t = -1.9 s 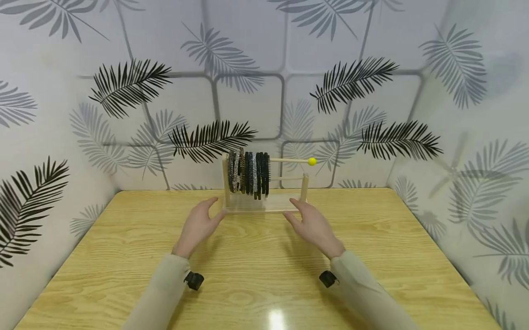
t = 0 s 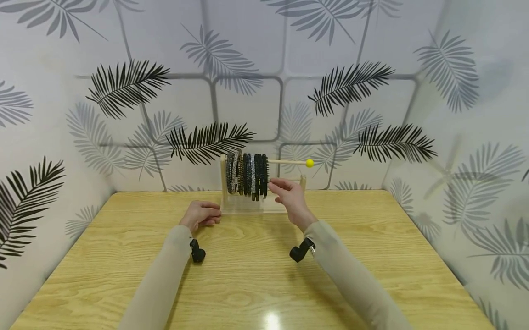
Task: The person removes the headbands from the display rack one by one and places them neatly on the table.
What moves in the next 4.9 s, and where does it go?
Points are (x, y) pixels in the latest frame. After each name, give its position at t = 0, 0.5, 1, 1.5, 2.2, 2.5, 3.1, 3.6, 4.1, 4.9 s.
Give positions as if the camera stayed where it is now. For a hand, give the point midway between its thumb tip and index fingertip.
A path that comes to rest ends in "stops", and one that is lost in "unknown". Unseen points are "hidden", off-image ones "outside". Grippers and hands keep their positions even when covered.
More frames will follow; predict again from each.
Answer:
black toothed headband: (265, 174) (265, 174) (266, 174) (267, 173) (281, 171) (289, 170) (299, 168) (307, 170) (313, 170) (326, 171)
right hand: (271, 180) (269, 177) (268, 172) (270, 170) (284, 169) (291, 169) (303, 168) (309, 167) (314, 166) (327, 169)

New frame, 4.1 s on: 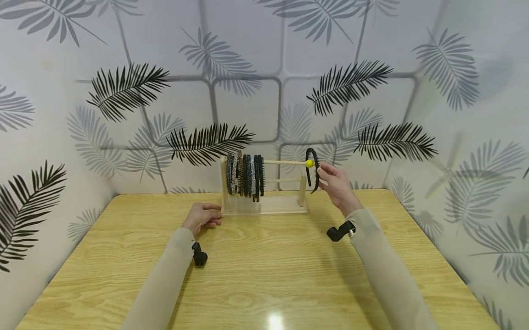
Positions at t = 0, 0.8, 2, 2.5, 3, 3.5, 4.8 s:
black toothed headband: (312, 170) (326, 171) (350, 187) (359, 191) (367, 196) (375, 198) (374, 204)
right hand: (314, 166) (327, 169) (342, 187) (346, 192) (354, 197) (358, 200) (361, 199)

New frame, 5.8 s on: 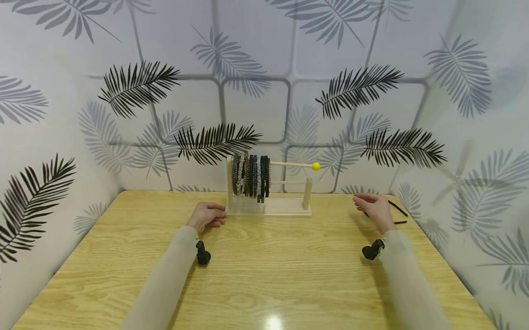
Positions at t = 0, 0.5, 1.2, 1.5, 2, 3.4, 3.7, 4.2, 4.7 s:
black toothed headband: (267, 177) (267, 177) (267, 177) (267, 177) (267, 177) (267, 177) (267, 177) (270, 179) (280, 178)
right hand: (348, 193) (330, 191) (296, 199) (292, 199) (284, 196) (270, 182) (269, 182) (272, 179) (282, 175)

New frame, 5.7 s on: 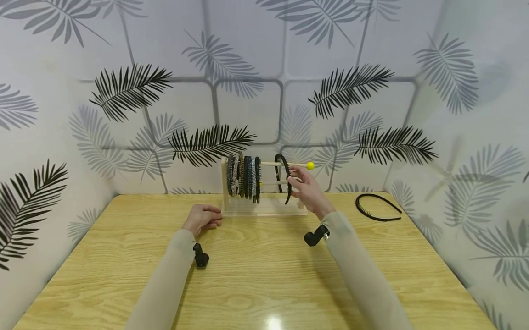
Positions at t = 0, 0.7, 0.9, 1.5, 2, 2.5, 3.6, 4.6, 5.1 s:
black toothed headband: (283, 178) (297, 175) (301, 175) (311, 174) (319, 173) (331, 177) (330, 196) (331, 203) (332, 206)
right hand: (288, 171) (300, 171) (303, 171) (312, 170) (319, 171) (323, 177) (319, 196) (319, 201) (320, 200)

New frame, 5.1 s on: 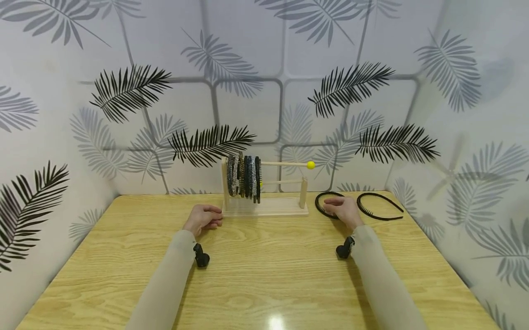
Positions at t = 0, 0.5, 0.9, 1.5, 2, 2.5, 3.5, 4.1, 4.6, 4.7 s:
right hand: (321, 200) (323, 196) (318, 193) (300, 195) (294, 197) (288, 198) (274, 195) (267, 185) (263, 180) (262, 179)

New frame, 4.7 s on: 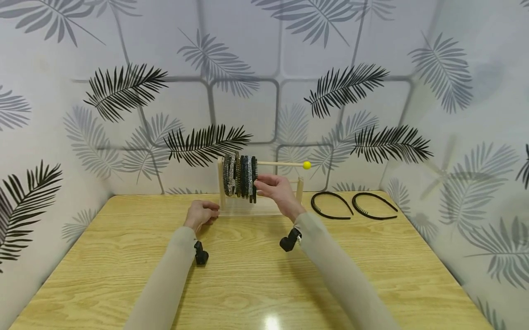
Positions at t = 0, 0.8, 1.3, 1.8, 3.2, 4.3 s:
black toothed headband: (255, 178) (258, 177) (265, 178) (277, 178) (299, 174) (321, 171)
right hand: (258, 179) (260, 175) (269, 174) (279, 174) (300, 170) (317, 171)

